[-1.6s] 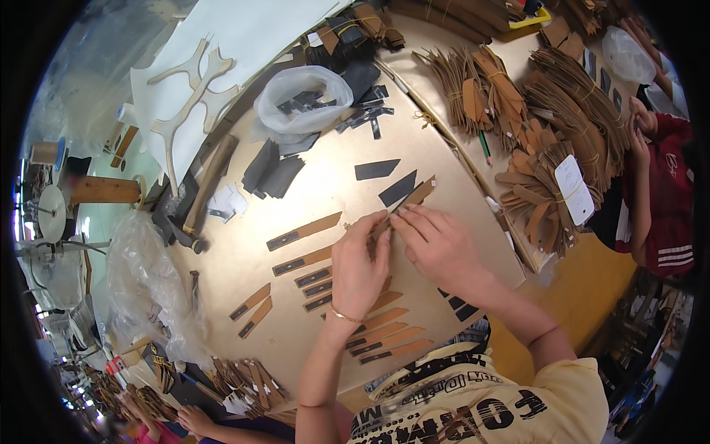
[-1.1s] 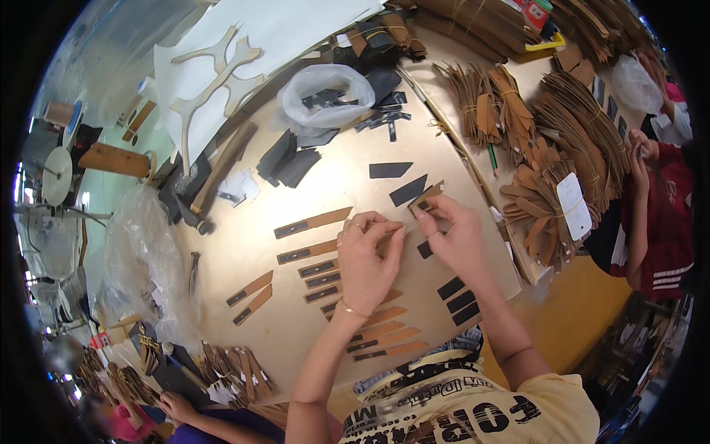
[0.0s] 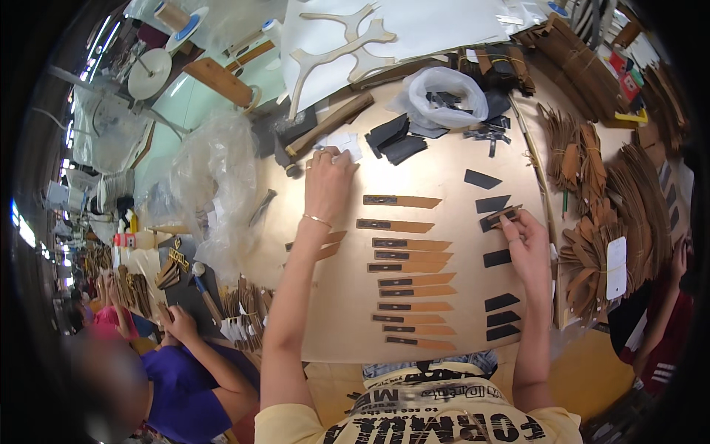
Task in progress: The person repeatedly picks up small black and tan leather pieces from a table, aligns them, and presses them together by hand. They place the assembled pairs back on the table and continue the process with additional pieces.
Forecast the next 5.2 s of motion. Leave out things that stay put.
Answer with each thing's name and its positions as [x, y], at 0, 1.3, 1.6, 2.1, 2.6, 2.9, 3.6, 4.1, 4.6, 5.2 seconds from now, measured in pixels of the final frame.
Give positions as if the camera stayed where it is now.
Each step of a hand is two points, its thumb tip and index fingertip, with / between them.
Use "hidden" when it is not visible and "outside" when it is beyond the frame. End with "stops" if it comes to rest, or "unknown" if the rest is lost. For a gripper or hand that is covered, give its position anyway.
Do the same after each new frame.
tan leather strip with black patch: [501, 218] [494, 218] [491, 218] [494, 217] [490, 216] [488, 217] [493, 215] [501, 252] [275, 306] hidden
tan leather strip with black patch: [328, 251] [328, 251] [328, 251] [328, 251] [328, 251] [328, 251] [328, 251] [328, 251] [328, 251] [310, 261]
small white label: hidden [352, 174] [469, 229] [476, 228] [477, 220] [475, 218] hidden hidden hidden hidden
left hand: [356, 166]/[350, 156] [354, 176]/[352, 175] [458, 226]/[454, 218] [475, 227]/[459, 226] [466, 221]/[459, 219] [465, 213]/[458, 219] [462, 234]/[473, 221] [481, 265]/[480, 251] [277, 312]/[266, 306] [309, 275]/[313, 269]
right hand: [505, 220]/[501, 221] [499, 218]/[496, 218] [497, 218]/[495, 216] [497, 219]/[494, 217] [492, 245]/[491, 224] [486, 249]/[485, 226] [511, 214]/[521, 190] [512, 251]/[528, 216] [461, 253]/[461, 236] [515, 269]/[518, 256]

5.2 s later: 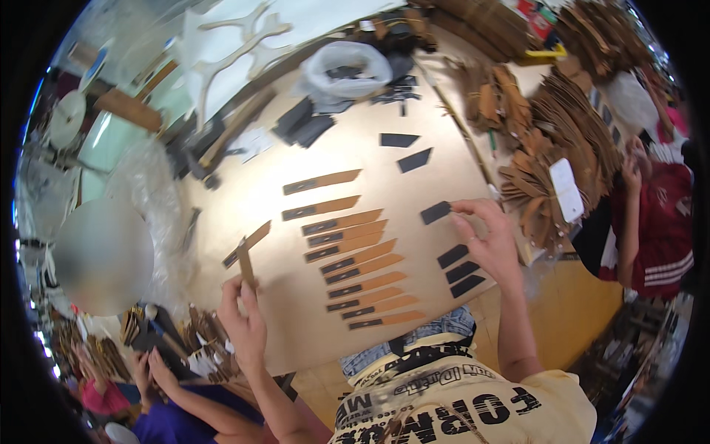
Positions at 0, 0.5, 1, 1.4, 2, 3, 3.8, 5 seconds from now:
tan leather strip with black patch: [247, 270] [458, 267] [437, 224] [434, 219] stops
left hand: [251, 284]/[254, 277] [437, 280]/[440, 274] [410, 239]/[406, 233] [405, 234]/[408, 228] [402, 238]/[417, 222] [400, 242]/[420, 220] [405, 248]/[421, 223] [406, 250]/[416, 224]
right hand: [459, 218]/[457, 206] [491, 254]/[461, 225] [449, 221]/[453, 200] [446, 214]/[449, 192] [441, 218]/[448, 195] [441, 215]/[452, 196] [448, 216]/[459, 194] [452, 215]/[463, 193]

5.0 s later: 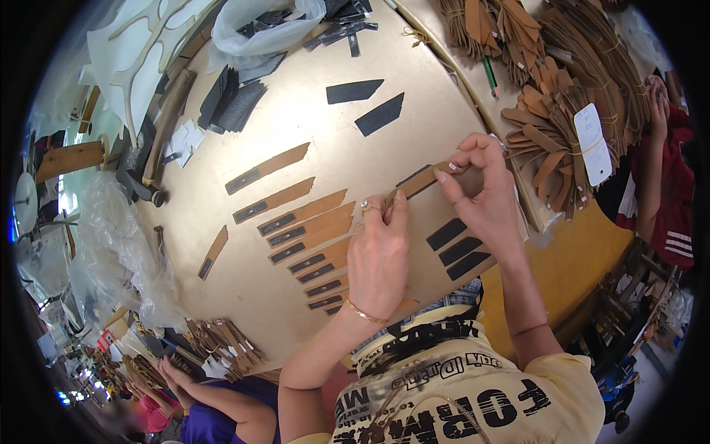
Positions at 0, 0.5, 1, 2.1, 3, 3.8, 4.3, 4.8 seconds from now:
tan leather strip with black patch: [422, 181] [412, 190] [427, 179] [385, 188] [379, 167] [393, 166] stops
black angled leather piece: [415, 175] [415, 175] [420, 175] [403, 160] [394, 151] [401, 154] [404, 155] [396, 155]
left hand: [389, 227]/[397, 193] [391, 204]/[389, 171] [408, 196]/[409, 179] [396, 177]/[378, 126] [373, 171]/[366, 161] [392, 184]/[379, 162] [236, 145]/[225, 130] [227, 153]/[226, 138]
right hand: [443, 177]/[456, 148] [442, 206]/[429, 177] [443, 171]/[441, 167] [415, 179]/[416, 154] [401, 160]/[404, 150] [413, 149]/[419, 149] [418, 147]/[423, 146] [411, 146]/[416, 145]

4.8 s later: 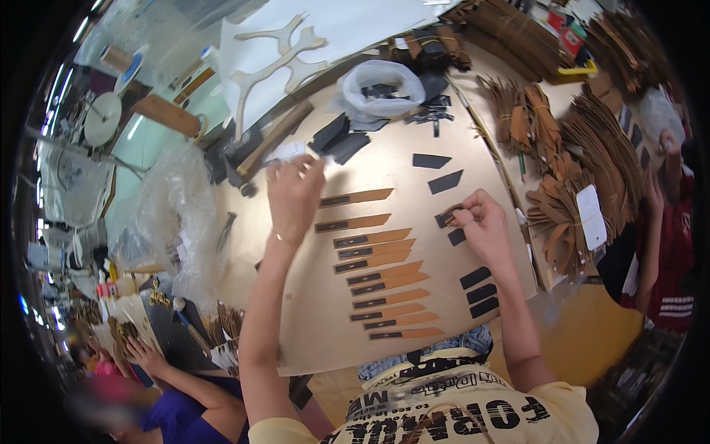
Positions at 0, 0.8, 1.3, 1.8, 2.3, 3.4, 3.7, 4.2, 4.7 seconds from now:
tan leather strip with black patch: [450, 215] [447, 213] [443, 220] [444, 214] [464, 219] [307, 307] [278, 319] stops
tan leather strip with black patch: [279, 252] [279, 252] [279, 252] [279, 252] [279, 252] [261, 237] [330, 246] [460, 256] [458, 267]
small white label: [326, 161] [433, 220] [435, 219] [433, 214] hidden hidden [282, 331] stops
left hand: [322, 177]/[327, 165] [416, 227]/[427, 211] [413, 236]/[432, 217] [417, 236]/[433, 223] [454, 221]/[450, 207] [255, 250]/[254, 245] [337, 266]/[341, 254] [442, 279]/[444, 271] [436, 279]/[436, 267]
right hand: [459, 210]/[463, 210] [455, 209]/[458, 209] [452, 229]/[449, 213] [445, 241]/[441, 221] [474, 212]/[477, 186] [529, 234]/[530, 224] [467, 256]/[467, 231] [492, 232]/[470, 215] [475, 264]/[478, 235]

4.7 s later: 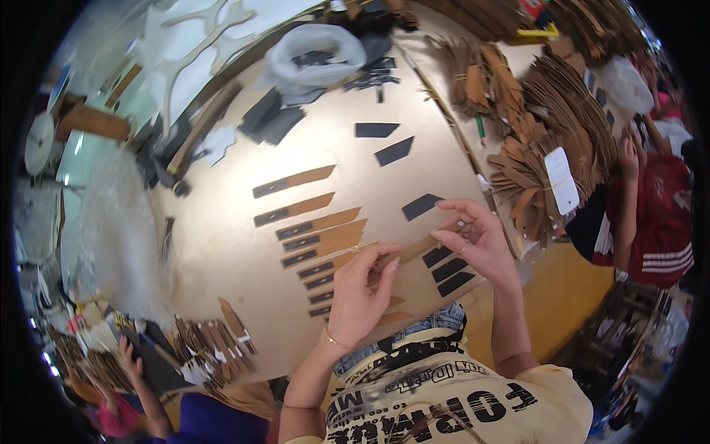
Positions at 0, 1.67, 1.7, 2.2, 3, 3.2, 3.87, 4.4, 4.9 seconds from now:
tan leather strip with black patch: [419, 246] [417, 210] [417, 210] [416, 209] [415, 208] [414, 209] [413, 210] [398, 216] [417, 208]
left hand: [396, 262]/[394, 248] [385, 247]/[401, 225] [385, 247]/[401, 224] [380, 249]/[399, 223] [379, 244]/[396, 218] [377, 245]/[397, 219] [387, 250]/[398, 216] stops
right hand: [438, 240]/[438, 208] [435, 207]/[442, 165] [435, 207]/[442, 165] [434, 207]/[443, 165] [433, 208]/[442, 172] [433, 207]/[442, 172] [431, 209]/[441, 172] [421, 236]/[411, 208] [441, 208]/[451, 177]

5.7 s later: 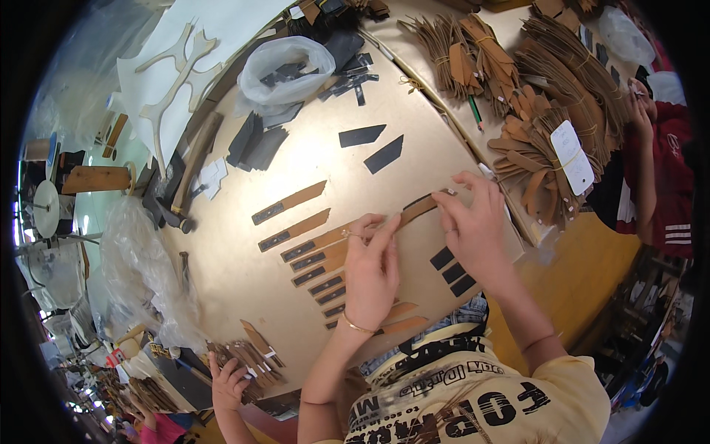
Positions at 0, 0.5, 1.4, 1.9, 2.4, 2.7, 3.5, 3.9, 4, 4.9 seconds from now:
tan leather strip with black patch: [417, 210] [422, 204] [419, 205] [421, 204] [419, 204] [424, 202] [412, 204] [419, 203] [422, 201] [269, 317]
small white label: hidden hidden hidden [220, 167] [234, 219] [409, 209] [405, 200] [407, 199] [411, 204] [281, 332]
left hand: [390, 241]/[399, 218] [404, 238]/[405, 220] [404, 215]/[399, 211] [226, 174]/[221, 168] [258, 202]/[251, 193] [388, 234]/[401, 218] [389, 233]/[399, 214] [391, 228]/[401, 212] [399, 226]/[406, 208] [274, 315]/[271, 309]
right hand: [448, 212]/[439, 190] [413, 226]/[414, 207] [433, 201]/[432, 199] [434, 202]/[431, 200] [433, 202]/[431, 198] [433, 201]/[430, 196] [427, 233]/[414, 211] [437, 230]/[420, 210] [444, 214]/[438, 195] [392, 240]/[377, 206]

